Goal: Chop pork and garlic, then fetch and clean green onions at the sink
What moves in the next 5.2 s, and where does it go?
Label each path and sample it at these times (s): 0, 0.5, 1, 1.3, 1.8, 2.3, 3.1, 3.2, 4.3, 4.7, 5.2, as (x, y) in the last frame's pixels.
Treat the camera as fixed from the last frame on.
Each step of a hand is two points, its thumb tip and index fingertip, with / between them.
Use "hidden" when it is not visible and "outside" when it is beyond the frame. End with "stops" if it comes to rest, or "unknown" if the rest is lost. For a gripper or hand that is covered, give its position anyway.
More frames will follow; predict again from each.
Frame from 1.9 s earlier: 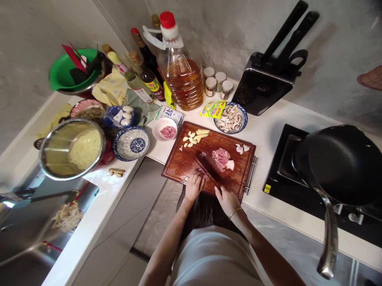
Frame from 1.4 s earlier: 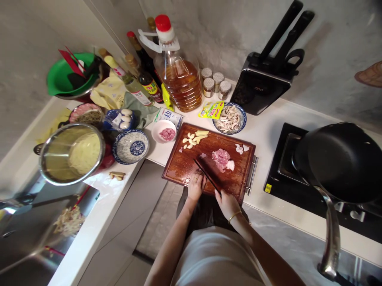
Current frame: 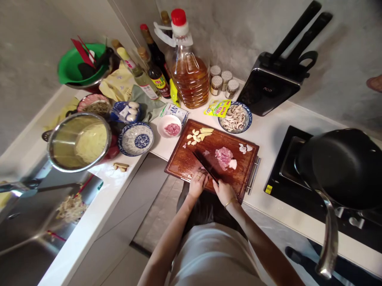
black kitchen cleaver: (205, 164) (212, 166) (219, 161) (214, 166) (209, 163) (209, 165) (208, 165) (207, 163) (222, 164) (206, 164) (208, 161)
right hand: (214, 182)/(217, 185) (222, 183)/(224, 187) (228, 182)/(226, 183) (220, 187)/(221, 188) (218, 182)/(220, 185) (218, 182)/(220, 185) (218, 183)/(220, 186) (217, 183)/(219, 186) (231, 183)/(229, 188) (216, 183)/(218, 187) (217, 179)/(218, 184)

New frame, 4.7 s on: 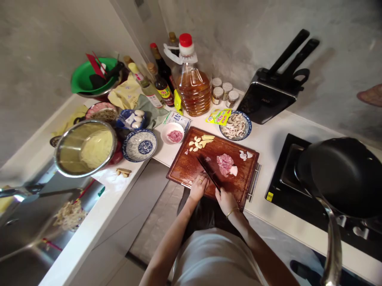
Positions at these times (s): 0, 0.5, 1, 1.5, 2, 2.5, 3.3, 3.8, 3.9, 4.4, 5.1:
black kitchen cleaver: (208, 170) (209, 167) (209, 170) (208, 173) (203, 171) (208, 177) (211, 171) (216, 174) (220, 175) (211, 174) (207, 173)

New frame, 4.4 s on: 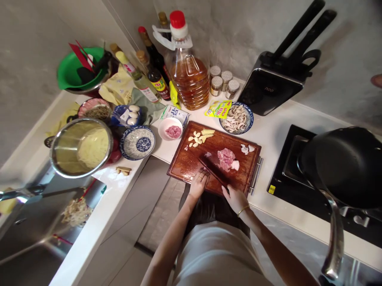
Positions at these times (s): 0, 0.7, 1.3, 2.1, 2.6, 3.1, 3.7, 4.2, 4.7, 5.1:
black kitchen cleaver: (213, 169) (209, 169) (207, 166) (210, 170) (210, 169) (206, 167) (214, 165) (212, 168) (204, 165) (214, 163)
right hand: (224, 188)/(226, 190) (223, 186)/(226, 188) (221, 183)/(225, 187) (223, 188)/(227, 190) (223, 185)/(227, 188) (220, 184)/(224, 187) (224, 183)/(226, 186) (224, 185)/(228, 188) (220, 181)/(224, 183) (229, 181)/(230, 186)

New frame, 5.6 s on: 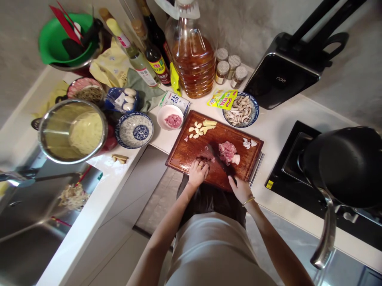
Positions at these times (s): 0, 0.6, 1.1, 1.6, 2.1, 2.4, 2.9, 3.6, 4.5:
black kitchen cleaver: (219, 159) (213, 155) (217, 161) (218, 165) (211, 162) (205, 160) (209, 162) (220, 156) (207, 158)
right hand: (230, 177)/(230, 177) (225, 173)/(229, 176) (227, 181)/(229, 183) (230, 183)/(232, 186) (224, 179)/(226, 182) (219, 175)/(222, 178) (220, 177)/(223, 179) (229, 175)/(229, 178) (220, 175)/(224, 177)

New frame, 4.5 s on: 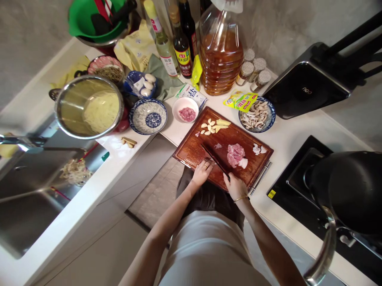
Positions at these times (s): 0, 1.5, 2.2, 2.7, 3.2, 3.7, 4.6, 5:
black kitchen cleaver: (214, 156) (214, 155) (220, 154) (219, 153) (217, 151) (231, 154) (215, 152) (217, 150)
right hand: (225, 175)/(229, 178) (224, 175)/(226, 178) (228, 174)/(228, 177) (226, 173)/(227, 177) (224, 171)/(225, 175) (236, 175)/(234, 178) (224, 173)/(225, 176) (224, 172)/(225, 176)

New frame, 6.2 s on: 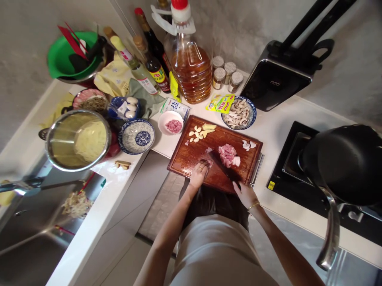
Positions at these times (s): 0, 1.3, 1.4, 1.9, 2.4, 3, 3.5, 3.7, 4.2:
black kitchen cleaver: (221, 165) (210, 158) (215, 158) (216, 163) (215, 160) (219, 162) (216, 162) (214, 162) (210, 163)
small piece of raw pork: (205, 163) (205, 162) (206, 163) (205, 165) (200, 161) (194, 152) (204, 159) stops
left hand: (208, 169)/(212, 164) (209, 169)/(212, 165) (208, 170)/(211, 165) (204, 169)/(201, 164) (195, 161)/(201, 161) (191, 157)/(195, 153) (208, 171)/(211, 165) stops
right hand: (234, 182)/(235, 185) (222, 177)/(225, 180) (226, 175)/(228, 179) (223, 180)/(224, 180) (225, 178)/(226, 179) (227, 181)/(226, 183) (226, 181)/(225, 181) (222, 182)/(222, 183) (219, 181)/(220, 185)

